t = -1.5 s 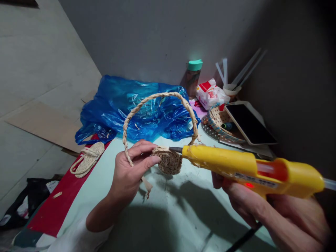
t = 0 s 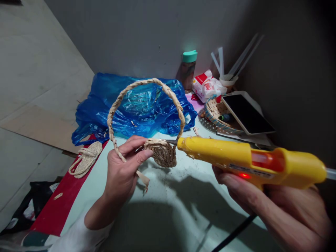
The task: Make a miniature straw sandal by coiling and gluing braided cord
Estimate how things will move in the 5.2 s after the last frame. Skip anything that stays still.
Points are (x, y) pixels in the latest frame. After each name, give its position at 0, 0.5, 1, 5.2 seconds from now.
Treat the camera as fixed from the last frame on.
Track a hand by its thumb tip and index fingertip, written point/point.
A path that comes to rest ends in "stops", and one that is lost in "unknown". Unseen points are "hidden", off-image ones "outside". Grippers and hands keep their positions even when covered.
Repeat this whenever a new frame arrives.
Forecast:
yellow hot glue gun: hidden (252, 165) (249, 165) (246, 191)
left hand: (153, 149)/(151, 142) (153, 148)/(150, 141) (151, 146)/(147, 139) (152, 153)/(156, 147)

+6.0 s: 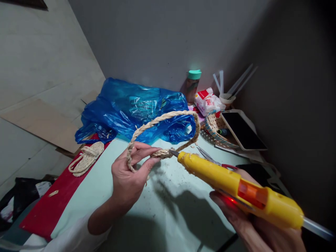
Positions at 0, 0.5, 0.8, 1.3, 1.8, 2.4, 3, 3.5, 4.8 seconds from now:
coiled straw sole with loose braided cord: (162, 154) (162, 154) (160, 156) (158, 159) (158, 159) (159, 158) (158, 158) (159, 158) (150, 184)
yellow hot glue gun: (243, 193) (244, 191) (240, 197) (229, 205) (226, 202) (227, 200) (221, 199) (238, 178) (199, 208)

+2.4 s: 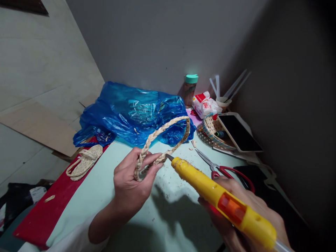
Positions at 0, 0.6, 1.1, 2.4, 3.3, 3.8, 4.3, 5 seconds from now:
coiled straw sole with loose braided cord: (158, 160) (158, 160) (158, 161) (150, 186) (160, 194) (160, 195) (159, 195) (158, 202)
yellow hot glue gun: (225, 201) (220, 200) (236, 180) (199, 207) stops
left hand: (158, 161)/(162, 155) (157, 162)/(160, 155) (157, 157)/(158, 153) (156, 161)/(156, 154) (168, 172)/(168, 174) (168, 178)/(171, 180) (168, 179)/(171, 182) (170, 191)/(174, 194)
right hand: (215, 203)/(210, 201) (212, 206)/(207, 203) (216, 192)/(207, 195) (182, 171)/(184, 155) (179, 168)/(185, 170) (177, 175)/(183, 177) (175, 176)/(181, 178) (173, 196)/(184, 186)

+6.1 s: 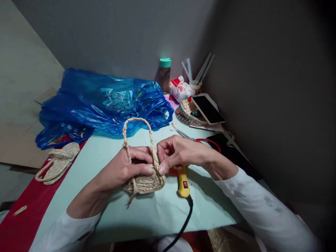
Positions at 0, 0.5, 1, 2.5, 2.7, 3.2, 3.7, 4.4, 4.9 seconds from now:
coiled straw sole with loose braided cord: (145, 181) (145, 173) (139, 164) (138, 160) (147, 143) (160, 120) (133, 135) (125, 132) (128, 138)
left hand: (157, 172)/(158, 173) (156, 153)/(152, 154) (146, 143)/(142, 149) (136, 131)/(139, 137) (103, 117)/(124, 120) (145, 135)/(150, 140) (137, 134)/(135, 121) (130, 132)/(127, 124) (137, 137)/(134, 125)
right hand: (158, 177)/(167, 165) (155, 152)/(161, 151) (149, 146)/(146, 145) (145, 150)/(149, 161) (156, 133)/(156, 145) (172, 121)/(165, 127) (144, 152)/(142, 145) (164, 124)/(163, 138) (155, 140)/(151, 140)

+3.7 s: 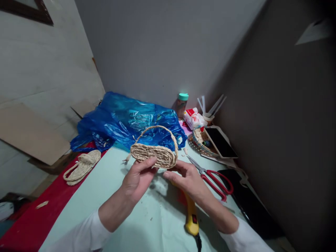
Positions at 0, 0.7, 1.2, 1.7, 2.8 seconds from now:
coiled straw sole with loose braided cord: (153, 155) (146, 151) (149, 158) (152, 160) (159, 165)
left hand: (157, 156)/(155, 143) (151, 152)/(148, 144) (156, 158)/(153, 146) (159, 162)/(157, 151) (168, 171)/(164, 157)
right hand: (161, 173)/(158, 166) (181, 151)/(177, 163) (172, 164)/(168, 164) (172, 166)/(172, 166) (177, 165)/(177, 168)

